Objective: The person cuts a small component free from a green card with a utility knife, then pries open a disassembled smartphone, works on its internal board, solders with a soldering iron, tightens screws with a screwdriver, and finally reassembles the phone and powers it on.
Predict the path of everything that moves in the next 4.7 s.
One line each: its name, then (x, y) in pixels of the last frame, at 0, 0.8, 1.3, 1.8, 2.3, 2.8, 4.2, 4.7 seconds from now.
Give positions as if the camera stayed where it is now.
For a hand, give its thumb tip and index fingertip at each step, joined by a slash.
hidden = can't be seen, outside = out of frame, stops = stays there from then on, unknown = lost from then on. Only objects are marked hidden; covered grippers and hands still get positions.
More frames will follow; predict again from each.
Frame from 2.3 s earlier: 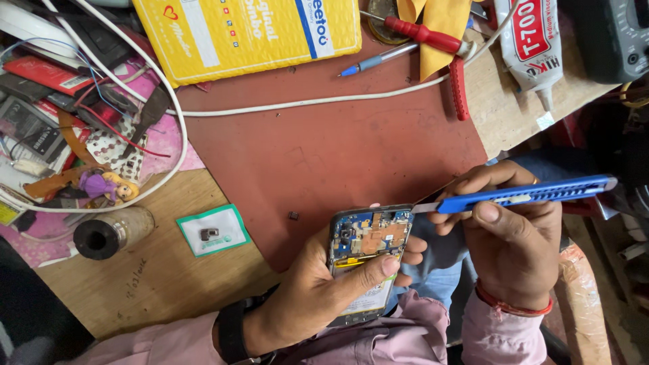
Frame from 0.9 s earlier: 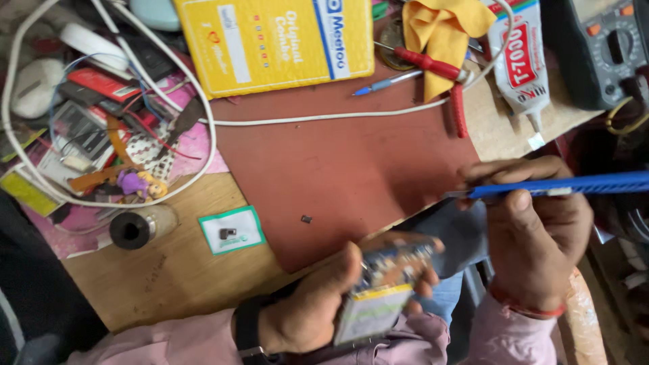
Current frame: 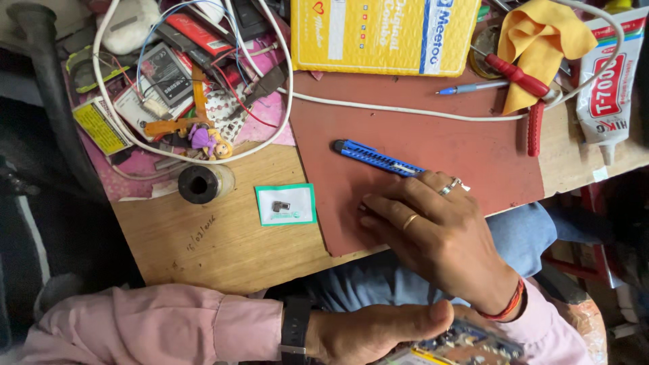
opened smartphone: (451, 350) (430, 347) (401, 320) (400, 320) (397, 321) (396, 321) outside outside
tiny black phone component: (362, 208) (421, 217) (473, 278) (452, 274) (449, 273) (448, 272) hidden hidden
left hand: (440, 299)/(481, 350) (424, 288)/(467, 341) (380, 243)/(449, 285) (381, 245)/(451, 284) (374, 246)/(447, 288) (372, 245)/(444, 294) (376, 339)/(422, 346) (375, 340)/(419, 344)
right hand: (373, 226)/(368, 204) (432, 212)/(425, 214) (484, 277)/(491, 274) (457, 290)/(470, 271) (457, 287)/(472, 268) (449, 295)/(470, 270) outside outside

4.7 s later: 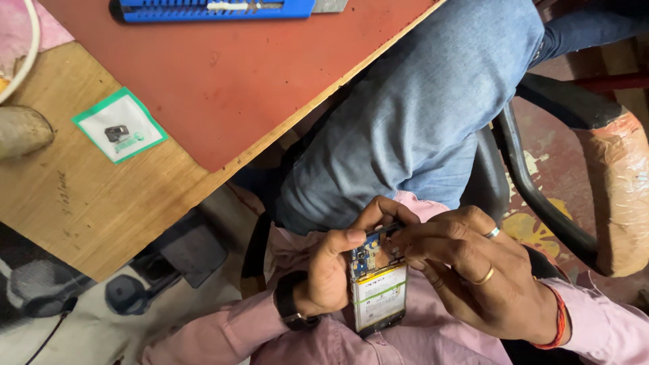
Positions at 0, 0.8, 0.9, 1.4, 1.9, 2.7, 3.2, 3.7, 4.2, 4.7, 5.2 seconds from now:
left hand: (354, 232)/(410, 221) (355, 240)/(404, 218) (357, 242)/(405, 222) (354, 237)/(399, 232) (384, 261)/(385, 230) (403, 278)/(385, 245) (386, 292)/(388, 241) (377, 296)/(387, 245) (375, 285)/(384, 252) (375, 284)/(388, 252) (380, 283)/(395, 247)
right hand: (412, 258)/(415, 249) (411, 254)/(416, 243) (410, 253)/(417, 243) (448, 245)/(448, 232) (448, 253)/(449, 237) (444, 268)/(451, 254) (435, 275)/(447, 261) (436, 273)/(447, 262) (443, 270)/(451, 259) (442, 266)/(450, 255) (435, 256)/(435, 241)

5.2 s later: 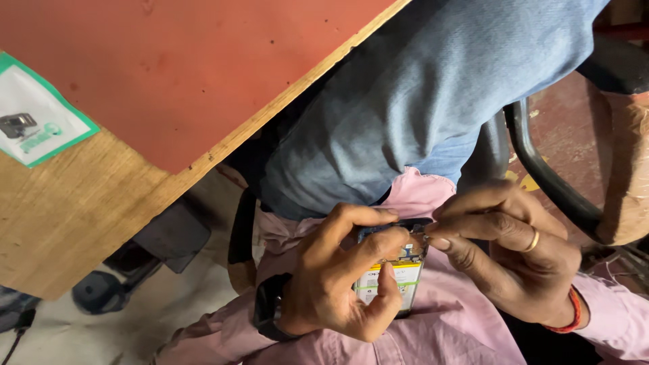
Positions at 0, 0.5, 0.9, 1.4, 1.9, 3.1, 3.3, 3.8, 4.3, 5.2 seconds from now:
left hand: (383, 271)/(401, 234) (385, 269)/(389, 227) (388, 271)/(388, 229) (389, 271)/(389, 230) (389, 271)/(389, 229) (390, 274)/(393, 227) (387, 273)/(389, 229) (389, 273)/(392, 230) (387, 265)/(388, 227) (361, 225)/(428, 220)
right hand: (442, 239)/(443, 224) (423, 239)/(429, 227) (420, 241)/(427, 228) (417, 242)/(427, 233) (418, 240)/(425, 232) (419, 244)/(427, 230) (418, 250)/(429, 224) (413, 251)/(414, 223) (419, 252)/(417, 229) (439, 259)/(451, 235)

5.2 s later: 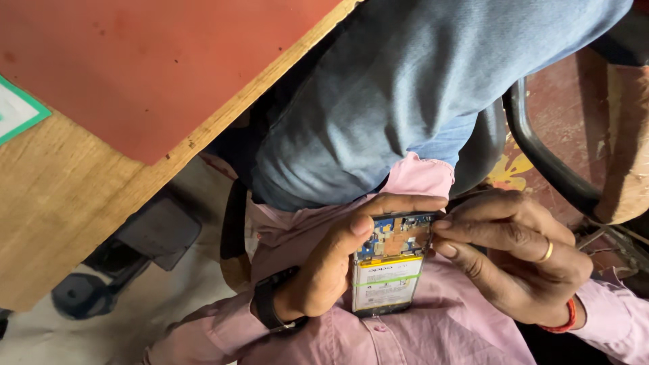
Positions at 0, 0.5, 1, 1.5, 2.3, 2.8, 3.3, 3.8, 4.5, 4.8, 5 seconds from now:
opened smartphone: (390, 264) (389, 268) (388, 269) (387, 267) (386, 265) (389, 259) (390, 257) (399, 251) outside outside outside
left hand: (362, 214)/(430, 205) (363, 223)/(436, 211) (362, 225)/(430, 218) (362, 226)/(428, 207) (360, 222)/(426, 208) (353, 203)/(426, 204) (352, 199)/(425, 203) (415, 264)/(428, 174) outside outside outside
right hand: (443, 245)/(455, 219) (439, 234)/(449, 215) (431, 238)/(441, 225) (427, 237)/(429, 223) (444, 229)/(456, 214) (449, 224)/(460, 211) (449, 235)/(458, 219) (455, 210)/(462, 173) unknown

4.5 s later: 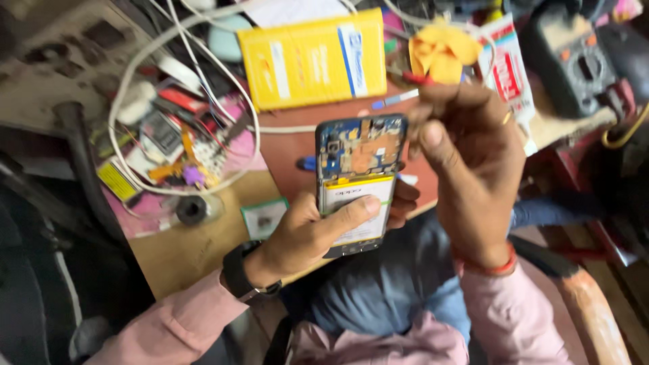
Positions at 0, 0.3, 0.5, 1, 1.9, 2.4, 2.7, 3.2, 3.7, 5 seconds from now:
opened smartphone: (357, 185) (344, 172) (344, 170) (344, 180) (368, 188) stops
blue utility knife: (308, 163) (308, 163) (308, 163) (308, 163) (553, 200) (477, 275) (469, 279) (463, 276) (472, 275) (494, 273)
left hand: (372, 203)/(399, 171) (360, 181)/(375, 162) (362, 178)/(378, 167) (363, 188)/(370, 167) (370, 214)/(383, 135) (375, 223)/(367, 145) (374, 225)/(366, 153) (374, 225)/(374, 153) (376, 225)/(374, 152) (395, 220)/(402, 181)
right hand: (421, 128)/(433, 95) (392, 162)/(403, 147) (396, 157)/(409, 139) (402, 145)/(411, 127) (498, 206)/(523, 208) (447, 233)/(466, 231) (440, 241)/(456, 235) (431, 241)/(445, 230) (438, 249)/(445, 234) (448, 244)/(445, 236)

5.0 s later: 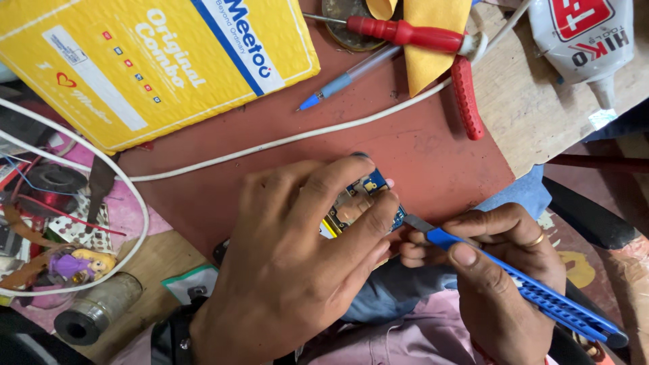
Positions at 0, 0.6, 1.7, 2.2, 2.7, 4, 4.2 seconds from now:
opened smartphone: (337, 215) (335, 216) (340, 216) (333, 212) (330, 209) (346, 199) (351, 197)
blue utility knife: (522, 284) (525, 287) (580, 262) (613, 196) (543, 126) (511, 124) (511, 124)
left hand: (384, 248)/(390, 198) (388, 246)/(385, 201) (373, 242)/(379, 200) (371, 227)/(363, 180) (358, 251)/(382, 211) (368, 259)/(390, 205) (374, 250)/(390, 195)
right hand: (461, 246)/(457, 229) (463, 250)/(460, 239) (530, 249)/(533, 223) (537, 207)/(550, 177) (507, 189)/(541, 154) (478, 106)/(505, 64) (462, 53)/(487, 11)

